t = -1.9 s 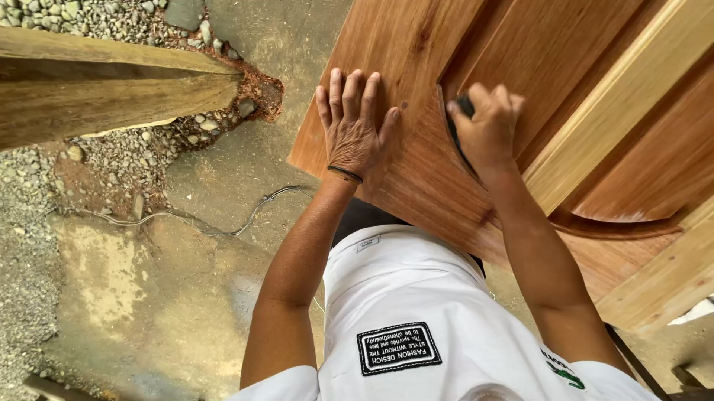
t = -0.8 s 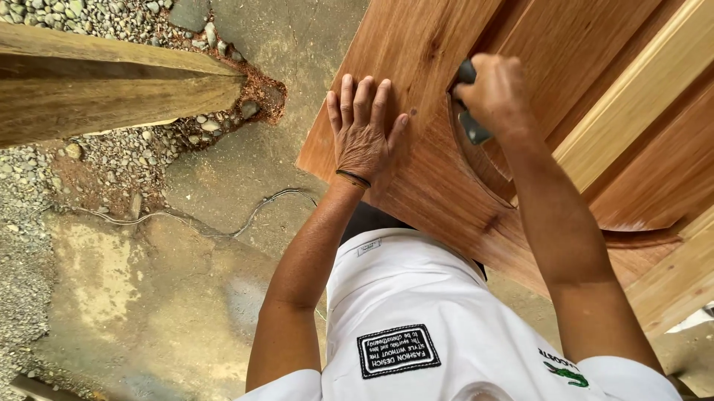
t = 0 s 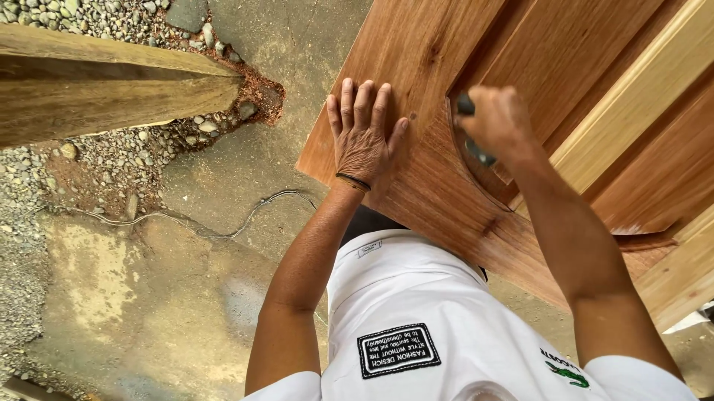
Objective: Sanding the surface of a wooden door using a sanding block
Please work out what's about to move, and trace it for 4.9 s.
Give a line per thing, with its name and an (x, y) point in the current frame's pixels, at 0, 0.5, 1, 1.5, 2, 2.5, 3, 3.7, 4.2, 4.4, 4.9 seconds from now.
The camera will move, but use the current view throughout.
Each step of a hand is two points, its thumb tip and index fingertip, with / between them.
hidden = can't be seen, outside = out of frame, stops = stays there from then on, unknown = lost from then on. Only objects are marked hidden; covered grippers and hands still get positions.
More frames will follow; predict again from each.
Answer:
folded dark sandpaper pad: (473, 131) (468, 117) (477, 140) (475, 110) (488, 86) (474, 112) (500, 80) (496, 91) (424, 110) (419, 117) (435, 118)
left hand: (406, 121)/(385, 84) (406, 119)/(387, 85) (406, 118)/(387, 85) (407, 119)/(388, 87) (405, 121)/(386, 87) (405, 119)/(385, 86) (404, 120)/(384, 86) (407, 120)/(389, 82) (439, 97)/(436, 86) (438, 94)/(445, 84) (460, 88)/(456, 80)
right hand: (458, 126)/(471, 117) (456, 96)/(468, 94) (461, 126)/(476, 120) (457, 100)/(466, 88) (475, 68)/(486, 61) (459, 97)/(468, 86) (470, 71)/(483, 52) (470, 93)/(484, 75) (417, 124)/(433, 113) (399, 135)/(435, 102) (399, 147)/(459, 105)

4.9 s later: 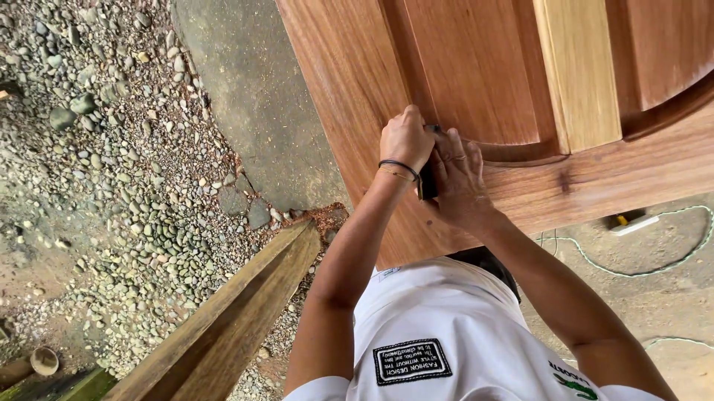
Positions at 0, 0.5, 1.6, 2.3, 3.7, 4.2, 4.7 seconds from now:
folded dark sandpaper pad: (428, 165) (426, 165) (406, 96) (384, 59) (384, 5) (378, 54) (424, 136)
left hand: (425, 130)/(418, 129) (428, 123)/(423, 121) (396, 51)/(405, 50) (327, 22)/outside stops
right hand: (424, 204)/(432, 147) (422, 183)/(427, 139) (416, 109)/(400, 69) (393, 86)/(392, 39) (374, 29)/outside (407, 90)/(385, 25) (428, 152)/(422, 116)

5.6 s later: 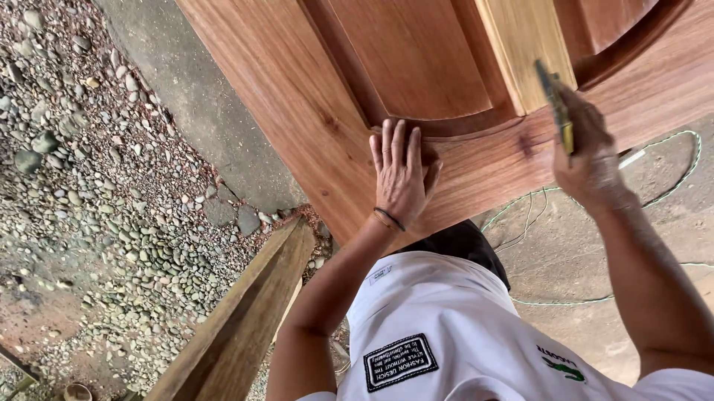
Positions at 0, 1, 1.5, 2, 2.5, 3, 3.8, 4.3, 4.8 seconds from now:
folded dark sandpaper pad: (556, 106) (461, 63) outside (445, 17) (430, 10) (438, 25) outside outside outside
left hand: (440, 162)/(417, 130) (448, 155)/(425, 118) (450, 153)/(426, 118) (449, 157)/(422, 119) (303, 66)/(282, 16) outside outside outside outside
right hand: (566, 128)/(563, 86) (477, 90)/(470, 43) (456, 25)/outside (459, 46)/outside (437, 35)/outside (435, 43)/(451, 5) outside outside (411, 143)/(430, 183)

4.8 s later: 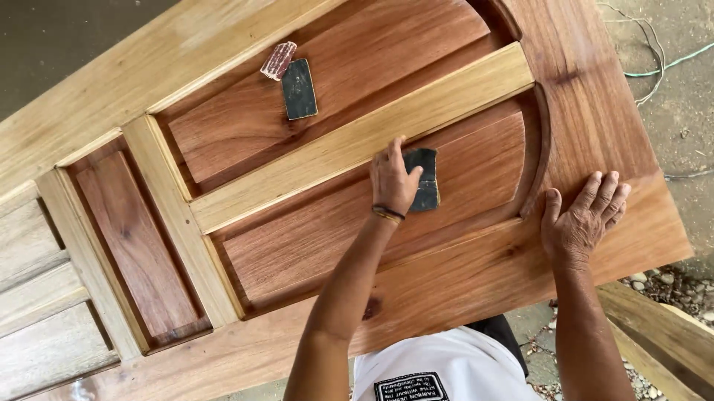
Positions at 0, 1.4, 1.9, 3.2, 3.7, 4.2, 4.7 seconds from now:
folded dark sandpaper pad: (422, 179) (468, 113) (473, 115) (472, 116) (484, 112) (513, 99) (505, 103)
left hand: (419, 171)/(404, 138) (486, 107)/(494, 105) (497, 120)/(491, 110) (488, 113)/(486, 108) (503, 111)/(498, 103) (531, 90)/(526, 89) (516, 96)/(514, 93)

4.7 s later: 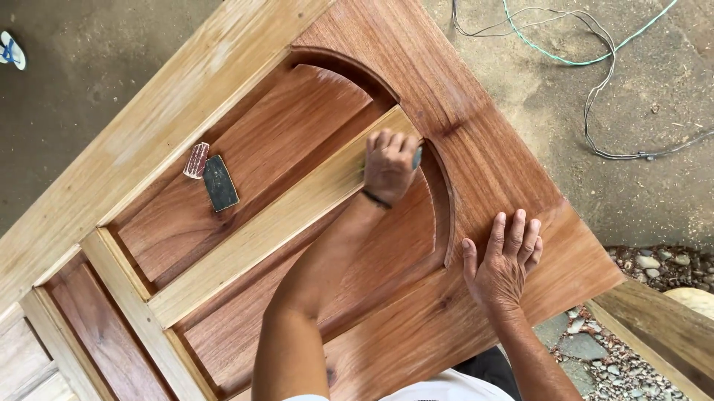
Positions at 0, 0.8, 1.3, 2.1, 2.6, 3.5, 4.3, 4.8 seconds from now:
folded dark sandpaper pad: (404, 159) (395, 166) (369, 183) (411, 152) (409, 155) (397, 169) (381, 176) (403, 164)
left hand: (414, 150)/(409, 149) (406, 162)/(401, 158) (387, 176)/(380, 174) (421, 146)/(421, 145) (417, 151)/(418, 148) (414, 158)/(408, 158) (395, 165)/(389, 170) (416, 152)/(417, 150)

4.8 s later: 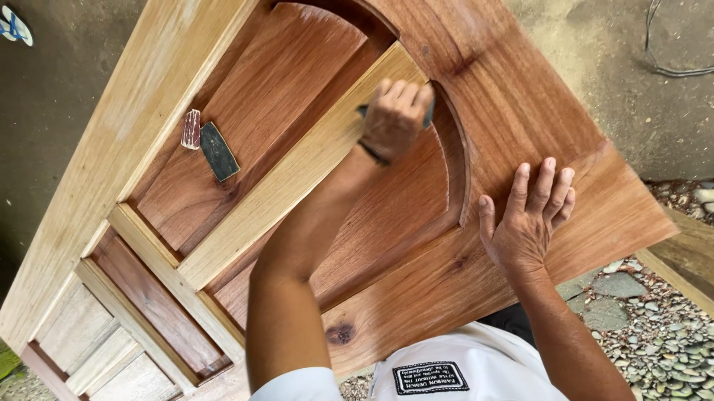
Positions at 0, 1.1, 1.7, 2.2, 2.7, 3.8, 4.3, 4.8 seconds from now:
folded dark sandpaper pad: (407, 114) (403, 113) (426, 120) (473, 160) (454, 145) (400, 217) (416, 210) (453, 153)
left hand: (422, 97)/(422, 95) (428, 94)/(419, 89) (436, 101)/(429, 94) (408, 182)/(410, 159) (353, 194)/(351, 185) (410, 241)/(393, 206) (425, 247)/(406, 210) (389, 193)/(387, 176)
right hand: (484, 194)/(525, 165) (486, 198)/(524, 167) (482, 199)/(520, 170) (457, 165)/(467, 161) (447, 145)/(464, 137) (420, 213)/(419, 198) (413, 213)/(407, 203) (438, 149)/(465, 155)

